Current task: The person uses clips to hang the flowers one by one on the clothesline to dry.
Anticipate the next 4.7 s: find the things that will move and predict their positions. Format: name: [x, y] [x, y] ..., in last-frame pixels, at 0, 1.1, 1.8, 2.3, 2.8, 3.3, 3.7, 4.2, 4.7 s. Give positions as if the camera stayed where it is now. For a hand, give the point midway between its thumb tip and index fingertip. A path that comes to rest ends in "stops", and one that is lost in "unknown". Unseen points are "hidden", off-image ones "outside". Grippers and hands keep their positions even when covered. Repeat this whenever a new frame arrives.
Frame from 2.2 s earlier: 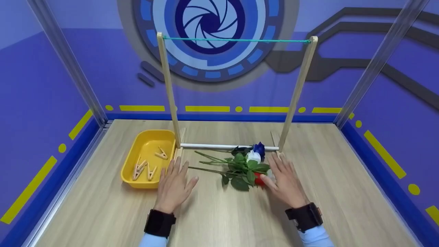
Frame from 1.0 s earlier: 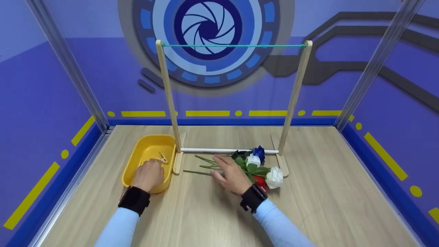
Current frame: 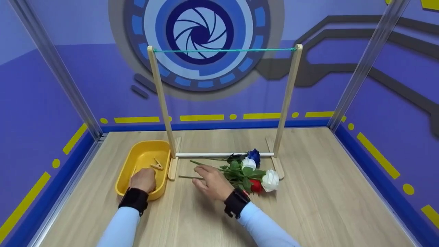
left hand: [156, 183] [181, 166] [211, 177] [217, 177] stops
right hand: [196, 176] [209, 177] [219, 179] [219, 182] [222, 181] stops

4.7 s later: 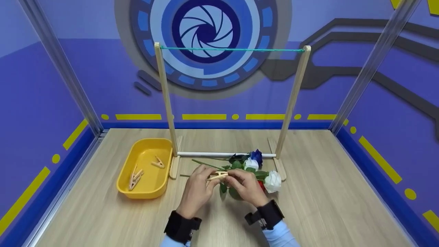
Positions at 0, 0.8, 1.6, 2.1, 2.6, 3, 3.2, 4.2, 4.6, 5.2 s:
beige clothespin: [219, 176] [216, 178] [210, 174] stops
red rose: [260, 185] [260, 185] [226, 183] [230, 187] [237, 189] [238, 175] [240, 171] [238, 205] stops
large white rose: [252, 174] [252, 174] [252, 174] [253, 175] [259, 173] [262, 177] [266, 183] [258, 185] stops
small white rose: [239, 166] [239, 166] [239, 166] [240, 168] [245, 167] [245, 170] stops
left hand: [222, 178] [219, 178] [213, 174] stops
right hand: [227, 179] [225, 182] [233, 187] [240, 188] [246, 190] [243, 181] [245, 177] [243, 208] [247, 205] [237, 199]

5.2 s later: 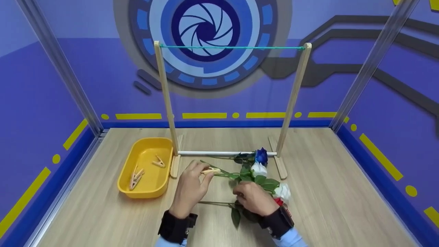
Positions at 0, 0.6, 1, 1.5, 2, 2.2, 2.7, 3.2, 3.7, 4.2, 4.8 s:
beige clothespin: [211, 171] [212, 170] [211, 171] [211, 170] [206, 166] [204, 165] [203, 154] [197, 130] [193, 109] [187, 79] [184, 52]
red rose: [238, 205] [236, 205] [236, 204] [237, 203] [240, 186] [240, 185] [237, 175] [229, 166] [223, 145] [213, 129] [209, 119]
left hand: [216, 172] [215, 172] [215, 172] [215, 171] [210, 166] [209, 165] [207, 154] [203, 129] [198, 109] [192, 80] [187, 52]
right hand: [239, 197] [232, 201] [232, 206] [232, 203] [236, 184] [238, 181] [234, 169] [227, 153] [223, 136] [214, 120] [209, 110]

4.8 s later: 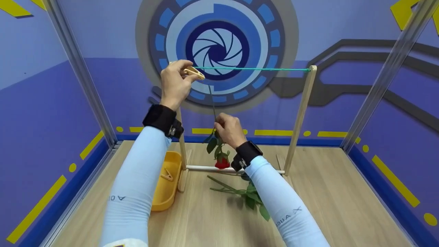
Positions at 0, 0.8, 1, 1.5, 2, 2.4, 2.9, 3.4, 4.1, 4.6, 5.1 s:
beige clothespin: [195, 73] [188, 62] [188, 62] [188, 63] stops
red rose: [217, 135] [210, 122] [209, 121] [208, 120] [204, 119] [202, 119] stops
left hand: [198, 72] [191, 62] [190, 62] [190, 63] [190, 66] [190, 68] [188, 64] [183, 66] [198, 118] [204, 163] [214, 183]
right hand: [217, 127] [212, 115] [210, 113] [209, 111] [205, 110] [204, 111] [202, 111] [205, 116] [228, 146] [243, 164] [245, 184]

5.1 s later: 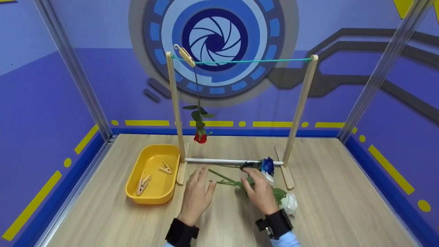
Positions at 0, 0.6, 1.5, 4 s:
left hand: [214, 176] [215, 181] [193, 172] [170, 175]
right hand: [245, 176] [238, 183] [217, 184] [195, 182]

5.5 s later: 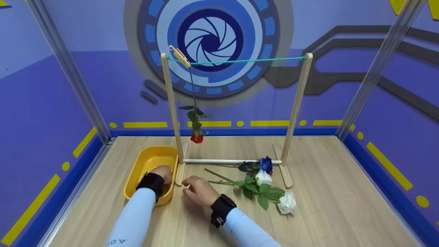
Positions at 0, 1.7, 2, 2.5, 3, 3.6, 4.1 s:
beige clothespin: hidden hidden [187, 162] [212, 173] [222, 178] [224, 181] [224, 184]
left hand: [170, 183] [170, 177] [189, 171] [215, 179] [225, 186] [224, 182] [228, 187]
right hand: [186, 189] [188, 188] [194, 183] [214, 181] [229, 183] [234, 183] [233, 184]

